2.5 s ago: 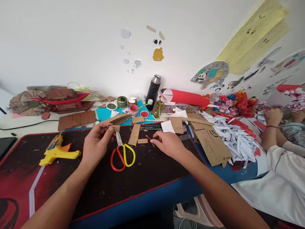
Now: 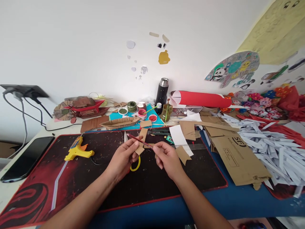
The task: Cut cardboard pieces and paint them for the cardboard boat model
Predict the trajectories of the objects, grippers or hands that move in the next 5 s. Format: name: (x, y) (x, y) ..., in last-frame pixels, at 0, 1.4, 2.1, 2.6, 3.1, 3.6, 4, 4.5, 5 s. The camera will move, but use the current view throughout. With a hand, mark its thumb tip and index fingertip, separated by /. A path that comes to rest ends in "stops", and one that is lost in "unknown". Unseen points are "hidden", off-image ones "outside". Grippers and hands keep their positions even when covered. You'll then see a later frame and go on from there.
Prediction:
red pencil: (141, 141) (157, 137) (152, 145) (162, 150) (164, 150) (161, 154) stops
small cardboard rectangle: (140, 150) (149, 162) (149, 162) (149, 162) (149, 161) (147, 156) stops
unpainted cardboard boat hull: (120, 123) (121, 120) (109, 125) stops
left hand: (142, 143)/(143, 142) (116, 125)/(116, 127) (138, 144)/(147, 140) (151, 154)/(151, 154) (150, 166)/(148, 157) (147, 162)/(146, 152) stops
right hand: (154, 145)/(154, 151) (165, 142)/(163, 146) (157, 146)/(157, 151) (161, 145)/(156, 151) (170, 139)/(164, 148) (164, 144)/(161, 154) (160, 148)/(158, 157) (156, 148)/(153, 154) (155, 150)/(151, 155)

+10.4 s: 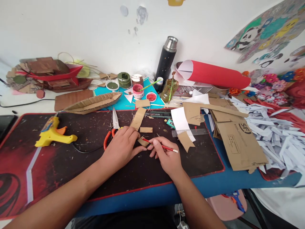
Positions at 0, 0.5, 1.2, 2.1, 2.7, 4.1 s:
left hand: (145, 146)/(139, 140) (145, 147)/(138, 141) (144, 146)/(143, 132) (142, 145)/(139, 142) (142, 146)/(147, 136) (143, 146)/(142, 137)
right hand: (154, 139)/(148, 143) (155, 137)/(150, 142) (156, 137)/(150, 143) (159, 136)/(153, 141) (160, 136)/(154, 141) (153, 140)/(148, 143)

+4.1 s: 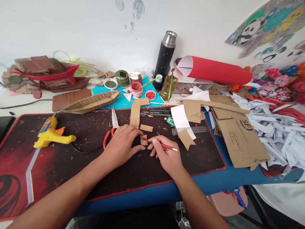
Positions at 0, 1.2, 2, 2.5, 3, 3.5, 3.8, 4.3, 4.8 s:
right hand: (153, 139)/(148, 142) (152, 139)/(147, 143) (155, 136)/(150, 140) (159, 135)/(153, 140) (158, 136)/(152, 140) (158, 136)/(152, 140) (154, 140)/(149, 145) (151, 142)/(146, 146) (151, 141)/(147, 145)

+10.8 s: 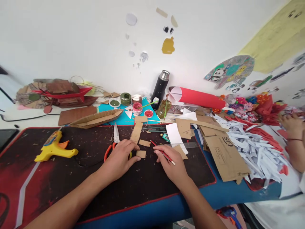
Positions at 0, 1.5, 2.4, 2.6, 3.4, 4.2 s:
red pencil: (163, 153) (153, 163) stops
small cardboard rectangle: (141, 154) (134, 134) (129, 138) (127, 138) (113, 126) (111, 130)
red and yellow scissors: (116, 143) (116, 143) (116, 143) (116, 143) (116, 146) (121, 151)
left hand: (138, 156)/(138, 153) (125, 136)/(126, 131) (127, 136)/(125, 141) (127, 136)/(122, 140) (115, 126)/(112, 131) (112, 130)/(110, 135)
right hand: (157, 150)/(152, 150) (138, 134)/(139, 138) (131, 136)/(133, 142) (132, 137)/(132, 142) (113, 161)/(117, 152) (119, 159)/(122, 152)

